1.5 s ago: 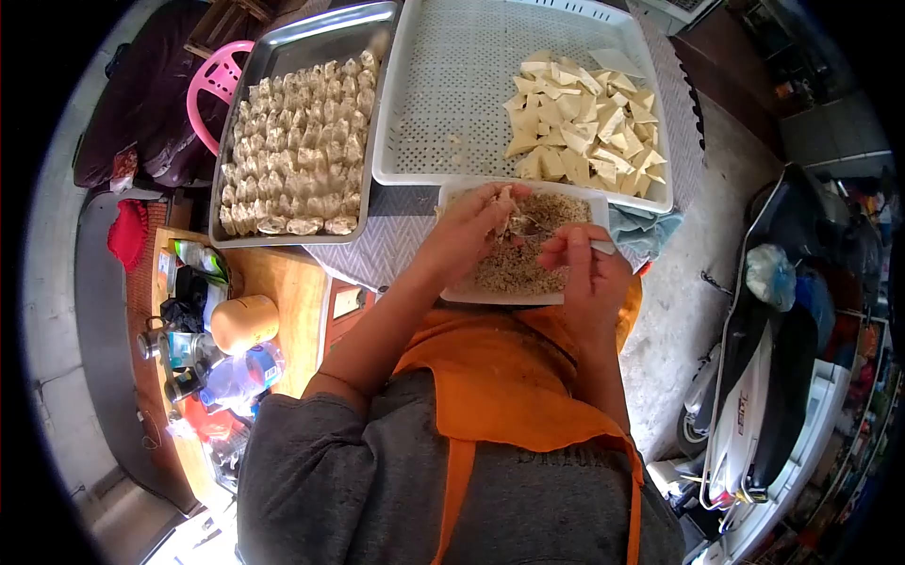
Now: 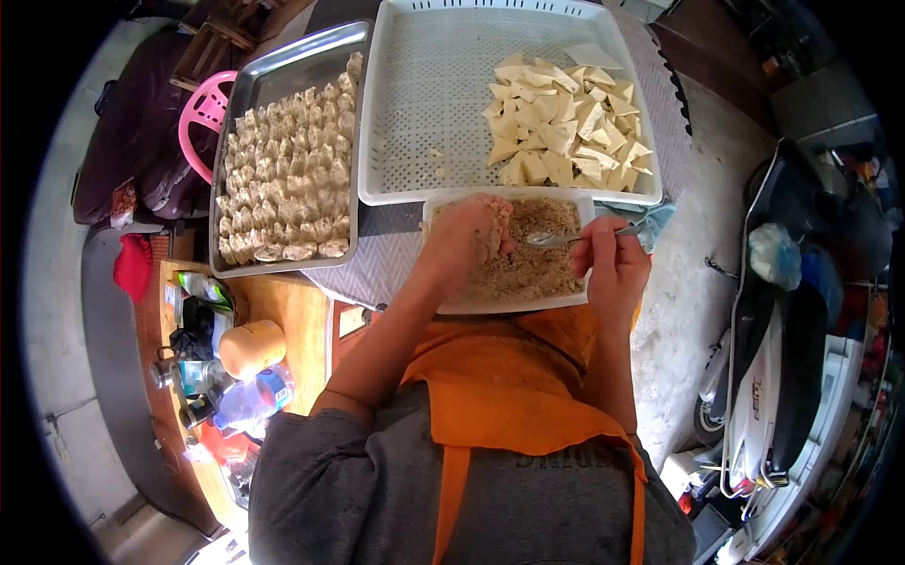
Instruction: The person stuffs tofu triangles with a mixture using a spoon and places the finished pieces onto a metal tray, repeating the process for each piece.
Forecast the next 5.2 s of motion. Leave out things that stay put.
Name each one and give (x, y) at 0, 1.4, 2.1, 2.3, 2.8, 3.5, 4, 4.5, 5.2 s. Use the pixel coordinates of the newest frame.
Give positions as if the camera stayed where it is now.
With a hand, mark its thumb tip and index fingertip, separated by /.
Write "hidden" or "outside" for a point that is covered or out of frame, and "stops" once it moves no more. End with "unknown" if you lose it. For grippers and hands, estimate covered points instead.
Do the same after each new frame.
metal spoon: (568, 237) hidden (564, 242) (556, 247) (556, 250) (558, 246) (547, 247) stops
tofu triangle: (493, 230) (478, 248) (514, 229) (504, 233) (509, 226) (516, 215) hidden hidden hidden
left hand: (486, 198)/(504, 213) (479, 197)/(481, 234) (526, 236)/(530, 210) (510, 245)/(519, 212) (486, 201)/(484, 232) (494, 171)/(530, 180) (476, 178)/(487, 211) (465, 175)/(481, 212) (478, 184)/(481, 221)
right hand: (601, 223)/(584, 233) (563, 248)/(561, 243) (593, 232)/(574, 241) (583, 235)/(565, 243) (590, 238)/(569, 246) (575, 237)/(559, 246) (573, 236)/(557, 245) stops

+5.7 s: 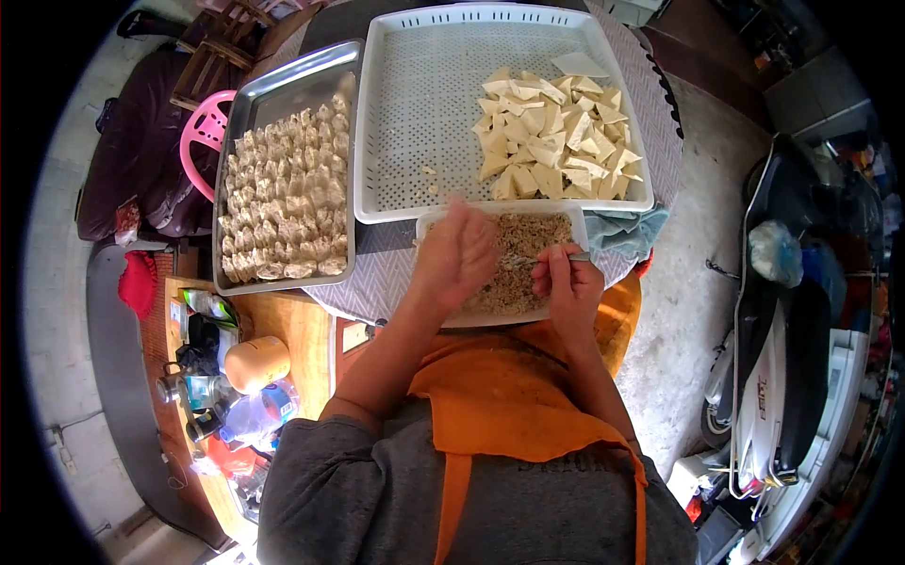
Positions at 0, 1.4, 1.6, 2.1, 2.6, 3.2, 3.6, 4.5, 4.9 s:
metal spoon: (534, 260) (532, 261) (533, 261) (537, 262) (564, 258) (543, 261) hidden hidden hidden
tofu triangle: hidden (475, 249) (481, 241) (497, 242) (492, 242) (463, 246) (472, 243) (466, 252) (498, 251)
left hand: (449, 196)/(466, 237) (467, 197)/(502, 209) (464, 196)/(498, 205) (473, 208)/(494, 216) (492, 253)/(494, 224) (465, 212)/(486, 226) (474, 212)/(485, 224) (457, 199)/(467, 235) (488, 211)/(512, 209)
right hand: (556, 249)/(542, 259) (554, 250)/(540, 258) (555, 249)/(541, 258) (565, 247)/(550, 259) (597, 251)/(578, 255) (566, 251)/(554, 258) (562, 252)/(551, 263) (557, 259)/(549, 263) (555, 260)/(548, 266)

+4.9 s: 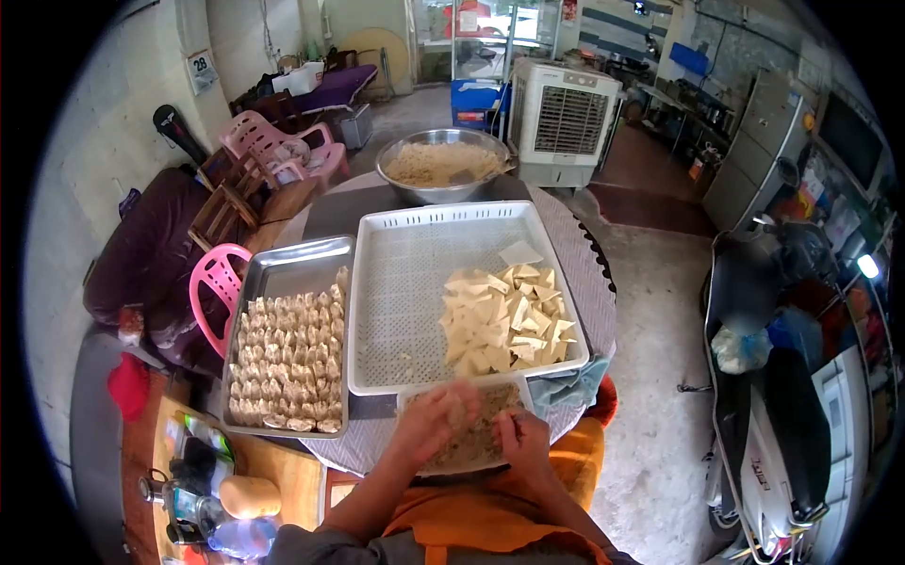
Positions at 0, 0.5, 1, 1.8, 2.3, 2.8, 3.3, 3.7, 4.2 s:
tofu triangle: (457, 412) (455, 411) (353, 394) (247, 400) hidden hidden hidden hidden hidden
left hand: (447, 384)/(466, 382) (438, 383)/(459, 391) (341, 374)/(362, 375) (244, 396)/(253, 392) (440, 329)/(445, 326) unknown

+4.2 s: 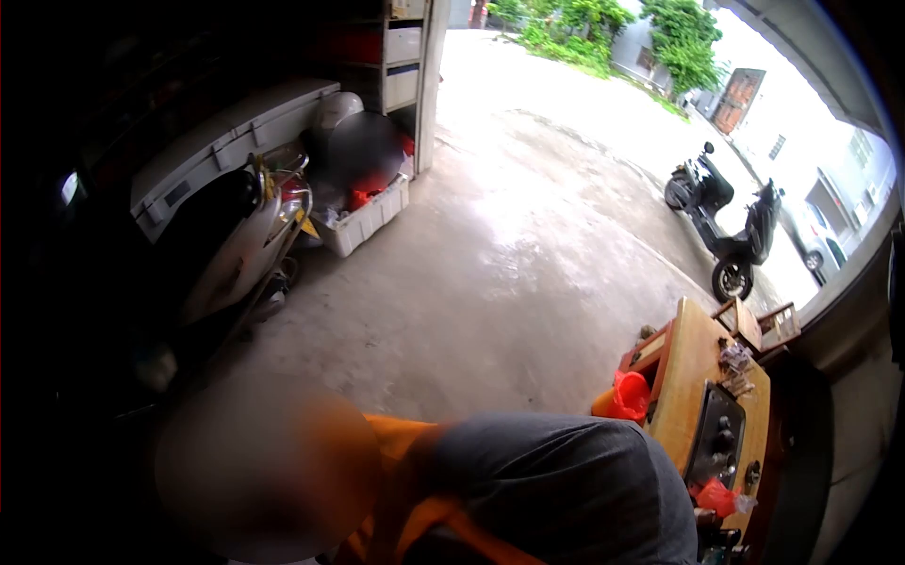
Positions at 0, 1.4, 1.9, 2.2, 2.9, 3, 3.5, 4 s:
left hand: (305, 491)/(293, 483) (292, 518)/(278, 507) (283, 539)/(267, 527) outside outside outside outside outside

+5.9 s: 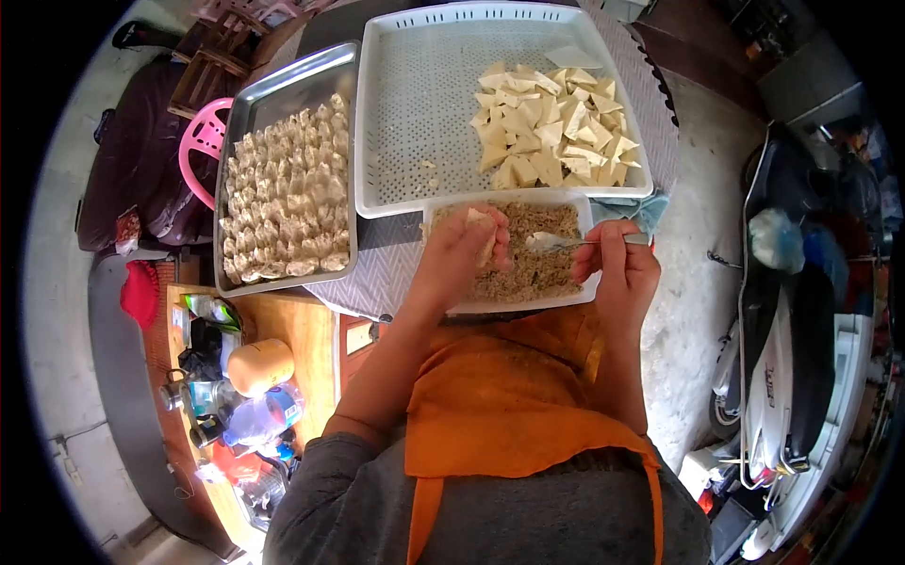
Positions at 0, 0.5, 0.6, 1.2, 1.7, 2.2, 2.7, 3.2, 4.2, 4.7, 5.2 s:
metal spoon: (571, 243) (518, 242) (528, 230) (562, 242) (561, 230) (564, 235) (555, 264) (551, 249) (553, 249) (564, 236) (542, 263)
tofu triangle: (482, 233) (484, 228) (483, 222) (494, 220) (504, 218) (475, 240) (371, 136) (326, 96) stops
tofu triangle: hidden hidden hidden hidden hidden hidden hidden hidden (474, 75) (470, 210) (495, 225)
left hand: (486, 217)/(502, 221) (459, 193)/(501, 212) (460, 192)/(502, 213) (485, 200)/(493, 237) (507, 231)/(507, 201) (473, 194)/(494, 214) (364, 105)/(379, 125) (325, 84)/(328, 82) (475, 77)/(472, 81) (473, 208)/(484, 184) (495, 232)/(506, 198)
right hand: (611, 227)/(591, 237) (545, 237)/(531, 239) (552, 230)/(535, 233) (595, 232)/(576, 240) (605, 218)/(582, 227) (594, 225)/(578, 231) (559, 242)/(557, 245) (553, 248)/(554, 246) (557, 248)/(561, 247) (585, 239)/(574, 241) (559, 274)/(552, 273)

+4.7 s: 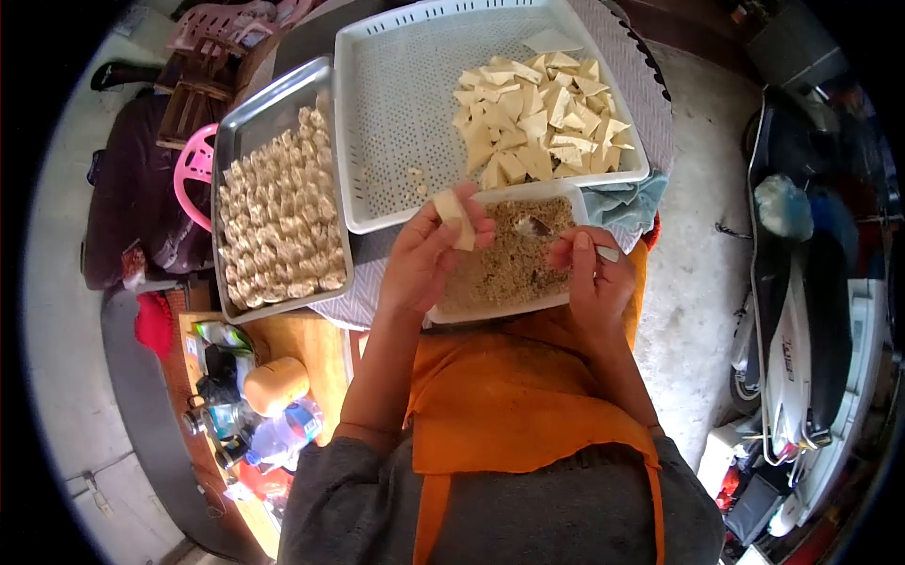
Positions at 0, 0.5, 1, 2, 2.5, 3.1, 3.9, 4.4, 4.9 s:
metal spoon: (554, 236) (530, 269) (548, 253) (509, 283) (528, 224) (539, 233) (546, 237) (534, 245) (575, 237)
tofu triangle: (454, 219) (480, 232) (495, 242) (493, 242) (432, 234) (477, 234) (465, 239) (456, 233) (471, 248)
left hand: (456, 218)/(466, 190) (481, 240)/(490, 202) (491, 241)/(499, 208) (490, 244)/(503, 223) (454, 237)/(459, 218) (465, 239)/(487, 208) (468, 218)/(484, 216) (466, 221)/(476, 219) (455, 214)/(481, 223)
right hand: (576, 237)/(565, 240) (549, 280)/(542, 279) (566, 258)/(553, 259) (512, 279)/(507, 272) (521, 221)/(525, 231) (567, 212)/(545, 226) (556, 227)/(550, 242) (564, 217)/(543, 234) (612, 221)/(590, 229)

